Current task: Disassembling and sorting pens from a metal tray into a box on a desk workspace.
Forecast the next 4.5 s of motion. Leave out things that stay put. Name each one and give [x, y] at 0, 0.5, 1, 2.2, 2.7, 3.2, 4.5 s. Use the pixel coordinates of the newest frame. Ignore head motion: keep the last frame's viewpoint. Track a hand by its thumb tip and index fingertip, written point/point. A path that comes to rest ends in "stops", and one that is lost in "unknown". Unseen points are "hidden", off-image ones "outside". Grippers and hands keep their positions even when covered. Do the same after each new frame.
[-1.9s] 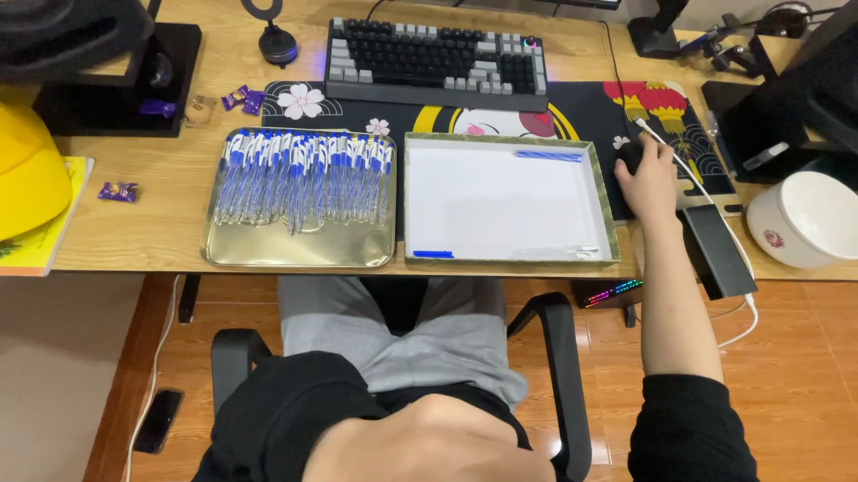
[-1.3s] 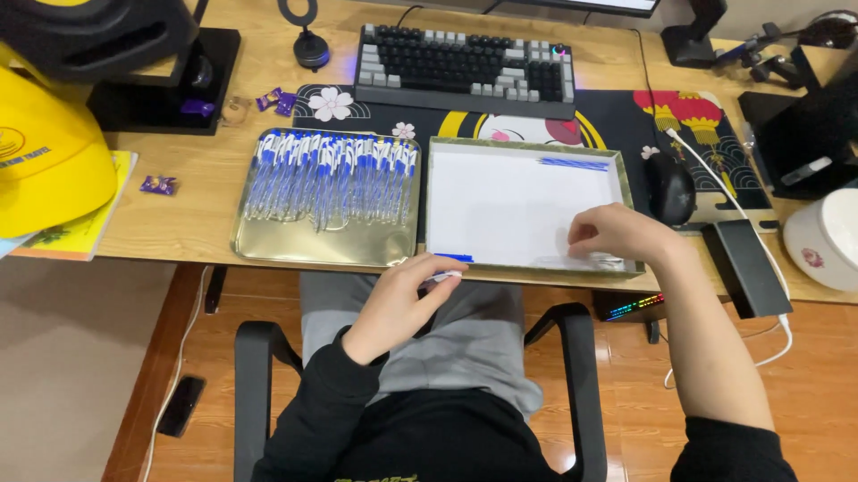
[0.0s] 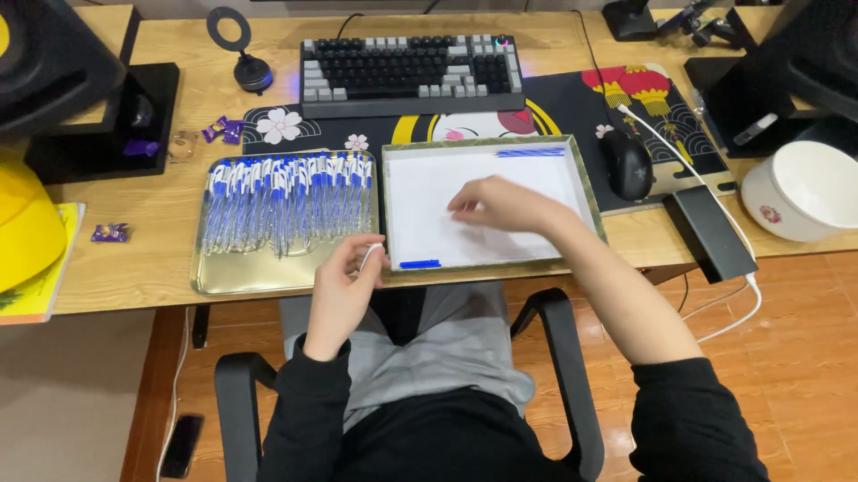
blue and white click pen: [367, 257] [387, 269] [385, 271] [386, 283] [431, 300] [430, 309] [424, 315]
blue pen plunger: [420, 264] [423, 265] [413, 237] hidden [513, 259] [458, 291] [446, 300]
left hand: [376, 252]/[383, 240] [400, 267]/[406, 253] [397, 271]/[406, 256] [401, 277]/[410, 264] [446, 293]/[454, 278] [449, 301]/[453, 287] [444, 309]/[442, 295]
right hand: [456, 220]/[449, 214] [410, 265]/[409, 259] [418, 243]/[418, 237] [609, 147]/[611, 146] [514, 255]/[519, 250] [460, 291]/[468, 281] [454, 295]/[458, 285]

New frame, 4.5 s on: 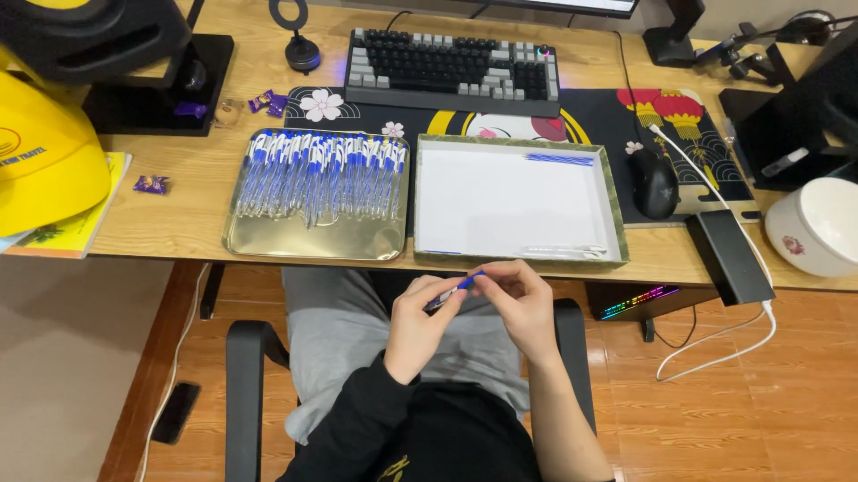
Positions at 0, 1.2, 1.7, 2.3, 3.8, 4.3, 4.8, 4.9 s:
blue and white click pen: [444, 297] [444, 287] [432, 215] [400, 197] [381, 155] [353, 164] hidden hidden
left hand: [463, 293]/[463, 280] [454, 289]/[459, 273] [408, 197]/[411, 186] [414, 200]/[357, 158] [382, 166]/[383, 170] [365, 170]/[350, 159] [399, 177]/[403, 178] [415, 180]/[420, 182]
right hand: [477, 280]/[481, 270] [467, 290]/[450, 276] [466, 244]/[461, 226] [437, 234]/[432, 218] [429, 206]/[428, 174] [576, 201]/[572, 199] [558, 232]/[560, 229] [553, 227]/[559, 223]

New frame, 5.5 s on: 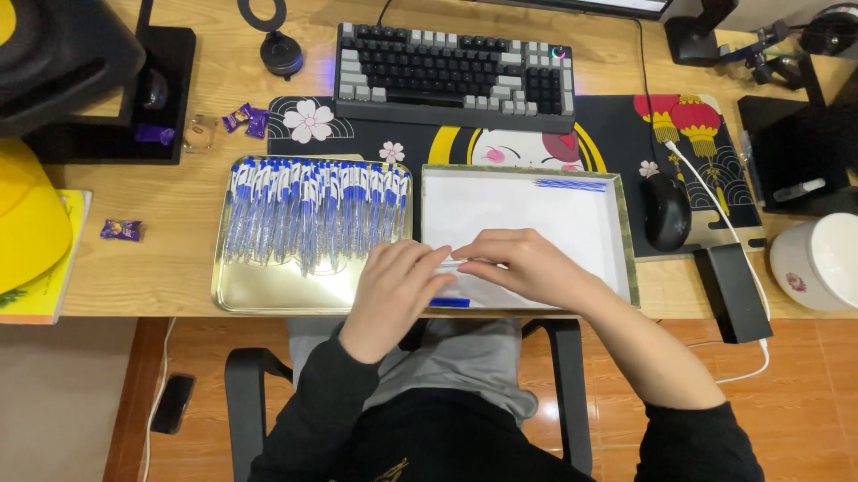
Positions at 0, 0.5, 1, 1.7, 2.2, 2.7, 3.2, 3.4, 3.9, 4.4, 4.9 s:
clear pen barrel with white clip: [449, 264] [385, 244] [397, 255] [427, 248] [429, 256] [422, 257] [425, 259] [426, 258] [423, 258] [423, 245] [440, 244]
thin blue ink refill: hidden hidden hidden hidden hidden hidden [550, 183] [547, 185] [552, 193] [554, 208] [531, 209]
left hand: [451, 275]/[452, 250] [392, 253]/[391, 230] [407, 267]/[403, 245] [438, 252]/[446, 231] [443, 258]/[450, 240] [439, 259]/[439, 248] [438, 261]/[444, 254] [440, 261]/[444, 253] [436, 260]/[441, 248] [435, 247]/[435, 232] [444, 251]/[447, 235]
right hand: [461, 268]/[449, 259] [433, 219]/[429, 189] [439, 205]/[436, 205] [451, 247]/[452, 239] [448, 248]/[448, 239] [492, 225]/[487, 213] [570, 189]/[569, 188] [568, 187]/[568, 193] [561, 197]/[563, 190] [534, 207]/[530, 193] [519, 217]/[520, 204]

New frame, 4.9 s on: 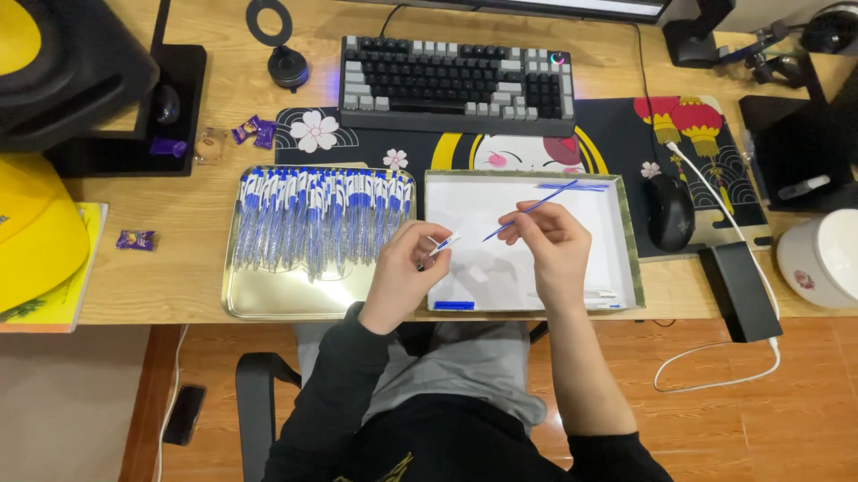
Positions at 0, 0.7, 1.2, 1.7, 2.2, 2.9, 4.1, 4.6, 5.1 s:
clear pen barrel with white clip: [441, 246] [450, 252] [443, 256] [434, 253] [423, 249] [431, 248] [426, 250] [429, 249] [434, 246]
thin blue ink refill: [530, 210] [509, 217] hidden hidden hidden hidden hidden hidden hidden
blue pen plunger: [454, 304] [454, 304] [454, 304] [445, 291] [459, 256] [481, 214] [468, 220] stops
right hand: [518, 218]/[518, 205] [490, 224]/[494, 214] [452, 296]/[450, 287] [439, 299]/[442, 288] [459, 266]/[462, 259] [489, 208]/[486, 196] [468, 218]/[468, 206] [470, 219]/[472, 206] [456, 228]/[463, 216]

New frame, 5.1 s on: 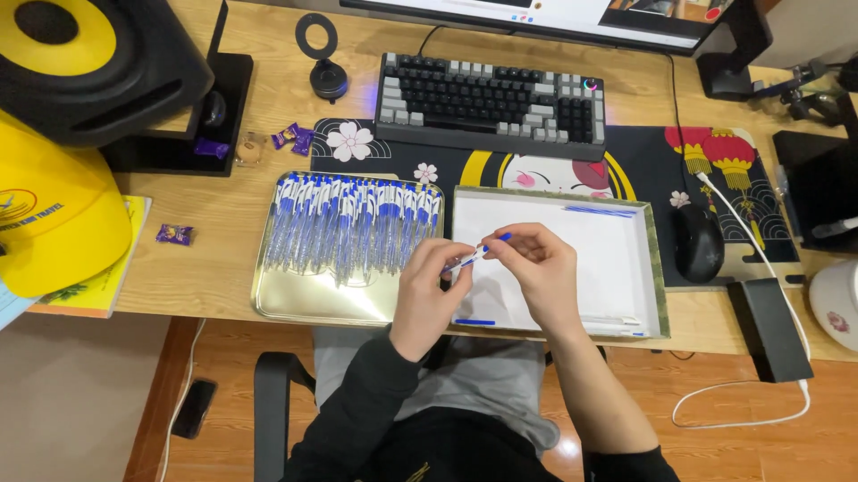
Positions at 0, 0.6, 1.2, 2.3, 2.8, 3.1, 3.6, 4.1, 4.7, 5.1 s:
clear pen barrel with white clip: [464, 260] [465, 266] [471, 282] [472, 272] [478, 283] [485, 288] [420, 250] [283, 209] hidden hidden
left hand: [468, 265]/[472, 252] [467, 272]/[475, 257] [470, 287]/[478, 274] [466, 281]/[467, 262] [478, 293]/[473, 277] [485, 299]/[478, 284] [420, 261]/[416, 254] [293, 222]/[284, 210] [417, 306]/[421, 294] [420, 311]/[422, 303]
right hand: [486, 244]/[494, 232] [490, 250]/[493, 249] [499, 284]/[491, 283] [505, 300]/[504, 260] [519, 309]/[522, 266] [527, 312]/[521, 276] [565, 309]/[566, 272] [562, 310]/[547, 293] [616, 297]/[611, 288] [601, 320]/[601, 310]

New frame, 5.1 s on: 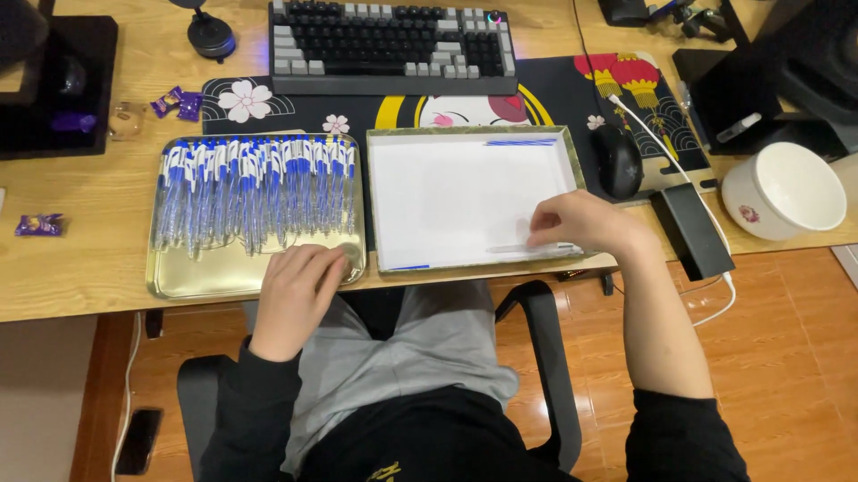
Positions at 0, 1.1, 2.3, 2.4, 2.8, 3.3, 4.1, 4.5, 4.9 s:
blue and white click pen: hidden [285, 192] [379, 216] [433, 264] [426, 318] [383, 328] [367, 306] [382, 264] [405, 246]
blue and white click pen: hidden [294, 188] [385, 205] [443, 252] [437, 309] [414, 324] [462, 287] [529, 259] [484, 282]
left hand: [342, 264]/[344, 257] [313, 195]/[301, 197] [384, 248]/[384, 234] [436, 292]/[434, 278] [402, 329]/[404, 297] [378, 314]/[388, 303] [349, 282]/[365, 248] [355, 256]/[345, 241] [382, 245]/[372, 232]
right hand: [531, 244]/[532, 236] [518, 245]/[518, 231] [477, 229]/[458, 227] [455, 251]/[436, 234] [426, 311]/[415, 305] [406, 337]/[395, 314] [446, 288]/[470, 223] [546, 236]/[487, 237] [419, 264]/[416, 253]

